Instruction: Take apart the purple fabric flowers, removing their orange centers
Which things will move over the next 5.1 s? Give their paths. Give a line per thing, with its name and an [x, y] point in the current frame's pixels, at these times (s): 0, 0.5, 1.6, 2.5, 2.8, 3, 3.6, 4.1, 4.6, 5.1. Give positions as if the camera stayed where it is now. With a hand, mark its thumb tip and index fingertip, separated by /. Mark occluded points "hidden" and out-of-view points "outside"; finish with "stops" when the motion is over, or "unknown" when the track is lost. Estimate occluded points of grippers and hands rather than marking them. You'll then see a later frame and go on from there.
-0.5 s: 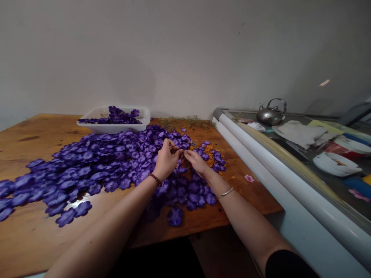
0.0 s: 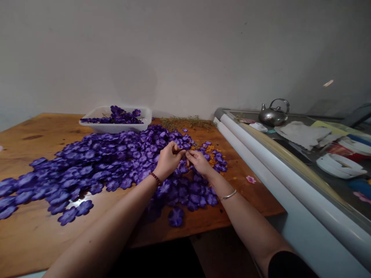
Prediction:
left hand: [184, 151]/[176, 152] [184, 161]/[182, 149] [187, 150]/[183, 154] [188, 152]/[182, 156] [188, 151]/[183, 154] [188, 150]/[185, 151] [187, 148]/[186, 153] [193, 152]/[188, 151] [189, 149]/[184, 152] [189, 148]/[184, 152]
right hand: [184, 153]/[185, 162] [195, 147]/[197, 148] [186, 149]/[188, 153] [187, 151]/[193, 152] [187, 151]/[188, 154] [189, 148]/[190, 152] [189, 147]/[190, 150] [189, 148]/[189, 152] [195, 145]/[191, 150] [188, 146]/[189, 152]

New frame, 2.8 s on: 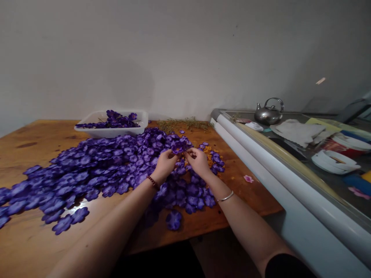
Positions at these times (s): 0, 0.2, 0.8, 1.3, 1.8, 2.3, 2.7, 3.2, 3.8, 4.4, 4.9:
right hand: [183, 152]/[185, 156] [185, 150]/[187, 154] [186, 149]/[186, 152] [186, 150]/[185, 153] [191, 147]/[187, 152] [185, 148]/[186, 154] [184, 150]/[185, 153] [183, 151]/[184, 154] [182, 153]/[184, 155] stops

